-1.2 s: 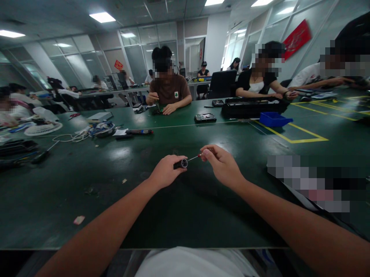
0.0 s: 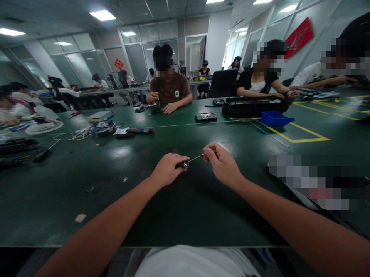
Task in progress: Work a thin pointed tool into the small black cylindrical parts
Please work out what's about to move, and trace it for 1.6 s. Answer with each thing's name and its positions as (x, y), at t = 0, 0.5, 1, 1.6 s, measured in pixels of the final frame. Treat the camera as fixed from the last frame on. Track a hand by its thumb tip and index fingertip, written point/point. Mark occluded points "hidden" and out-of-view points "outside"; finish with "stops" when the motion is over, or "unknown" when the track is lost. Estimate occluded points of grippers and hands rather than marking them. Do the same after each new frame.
left hand: (186, 169)/(190, 160) (184, 167)/(186, 159) (187, 170)/(187, 157) (191, 173)/(193, 169)

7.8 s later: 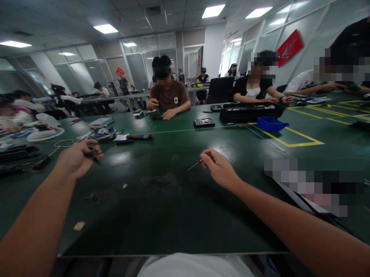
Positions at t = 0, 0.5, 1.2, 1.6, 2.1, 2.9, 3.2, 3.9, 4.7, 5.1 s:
small black part with round silver face (wristwatch): hidden (174, 160) (182, 165) stops
right hand: (202, 154)/(200, 159) (207, 150)/(204, 155) (205, 155)/(202, 157) (202, 159)/(199, 158) (200, 162)/(196, 156) (202, 160)/(200, 155) (208, 150)/(205, 155) (200, 156)/(204, 163) (200, 161)/(195, 156) (199, 162)/(194, 156)

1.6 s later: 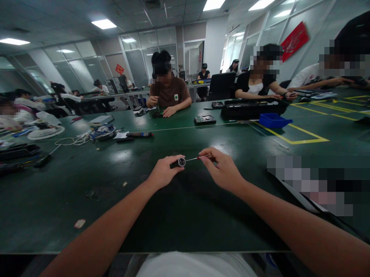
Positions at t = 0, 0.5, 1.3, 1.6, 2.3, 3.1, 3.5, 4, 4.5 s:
right hand: (203, 157)/(199, 156) (201, 160)/(196, 154) (202, 158)/(200, 152) (209, 147)/(206, 152) (200, 154)/(204, 161) (200, 159)/(195, 154) (199, 159)/(194, 154) (201, 158)/(199, 152) (207, 148)/(206, 153)

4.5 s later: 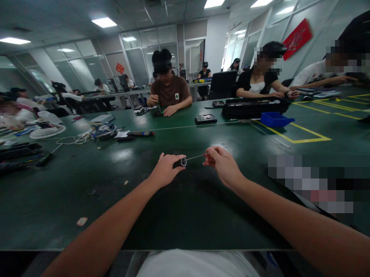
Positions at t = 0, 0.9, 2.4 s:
left hand: (183, 167)/(186, 156) (182, 166)/(185, 157) (194, 161)/(191, 159)

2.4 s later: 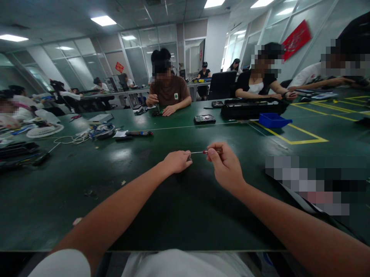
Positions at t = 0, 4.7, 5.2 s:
right hand: (210, 150)/(208, 149) (204, 151)/(203, 154) (204, 152)/(202, 155)

